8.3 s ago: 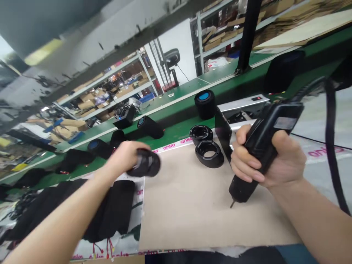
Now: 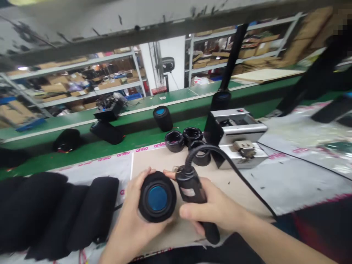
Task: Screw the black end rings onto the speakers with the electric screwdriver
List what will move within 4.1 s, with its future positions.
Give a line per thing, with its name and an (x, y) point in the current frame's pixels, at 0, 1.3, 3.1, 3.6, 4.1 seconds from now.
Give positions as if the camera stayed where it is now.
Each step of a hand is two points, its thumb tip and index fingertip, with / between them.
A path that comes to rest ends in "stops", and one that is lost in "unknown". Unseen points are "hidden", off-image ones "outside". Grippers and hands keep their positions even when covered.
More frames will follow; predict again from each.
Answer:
black electric screwdriver: (196, 199) (197, 190) (200, 175) (201, 187) (239, 167)
black speaker with blue end: (157, 197) (170, 194) (172, 193) (172, 193) (167, 191)
black end ring: (200, 152) (171, 188) (175, 190) (176, 189) (171, 187)
left hand: (171, 210)/(149, 171) (188, 218)/(147, 161) (192, 220)/(150, 163) (189, 219)/(153, 165) (186, 211)/(161, 168)
right hand: (179, 211)/(166, 185) (186, 196)/(183, 182) (181, 212)/(178, 166) (183, 205)/(176, 171) (214, 164)/(222, 151)

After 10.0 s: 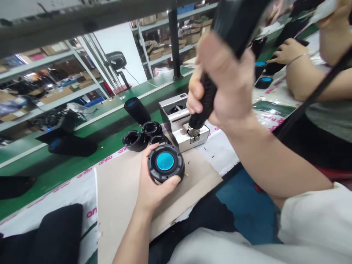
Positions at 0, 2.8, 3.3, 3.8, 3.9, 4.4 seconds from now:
black electric screwdriver: (225, 55) hidden (175, 80) (154, 141) (156, 143) (159, 137)
black speaker with blue end: (74, 145) hidden (44, 154) (67, 203) (57, 211) (47, 221)
black end ring: (158, 141) (158, 141) (158, 141) (156, 151) (158, 150) (132, 158)

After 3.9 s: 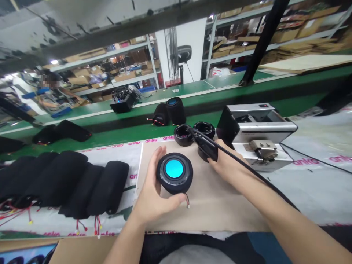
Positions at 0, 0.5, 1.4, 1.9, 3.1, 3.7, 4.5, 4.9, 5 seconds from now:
black electric screwdriver: (206, 145) (248, 145) (228, 174) (232, 172) (241, 179) (229, 176) (230, 166) (230, 164) (229, 162)
black speaker with blue end: (175, 173) (165, 176) (195, 187) (203, 187) (200, 180) (209, 179) (198, 179) (187, 185) (187, 187)
black end ring: (205, 153) (200, 152) (201, 183) (206, 187) (206, 183) stops
left hand: (187, 194)/(161, 148) (186, 199)/(167, 151) (226, 213)/(178, 161) (235, 224)/(179, 154) (237, 219)/(187, 154) (230, 217)/(187, 154) (234, 219)/(196, 156) (232, 213)/(198, 155) (232, 214)/(198, 158)
right hand: (211, 159)/(211, 151) (209, 169)/(214, 152) (207, 199)/(210, 169) (227, 215)/(212, 170) (216, 208)/(220, 181) (211, 204)/(211, 168) (213, 205)/(208, 160) (219, 200)/(209, 158) (222, 200)/(209, 159)

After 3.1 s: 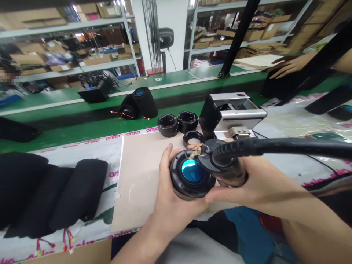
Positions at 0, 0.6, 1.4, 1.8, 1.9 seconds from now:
black electric screwdriver: (224, 164) (214, 162) (215, 152) (215, 150) (214, 148)
left hand: (221, 202)/(172, 144) (214, 201)/(172, 144) (219, 203)/(181, 145) (216, 197)/(184, 144) (217, 198)/(184, 148)
right hand: (202, 196)/(205, 168) (198, 192)/(196, 156) (199, 193)/(193, 148) (205, 187)/(194, 147) (208, 187)/(194, 147)

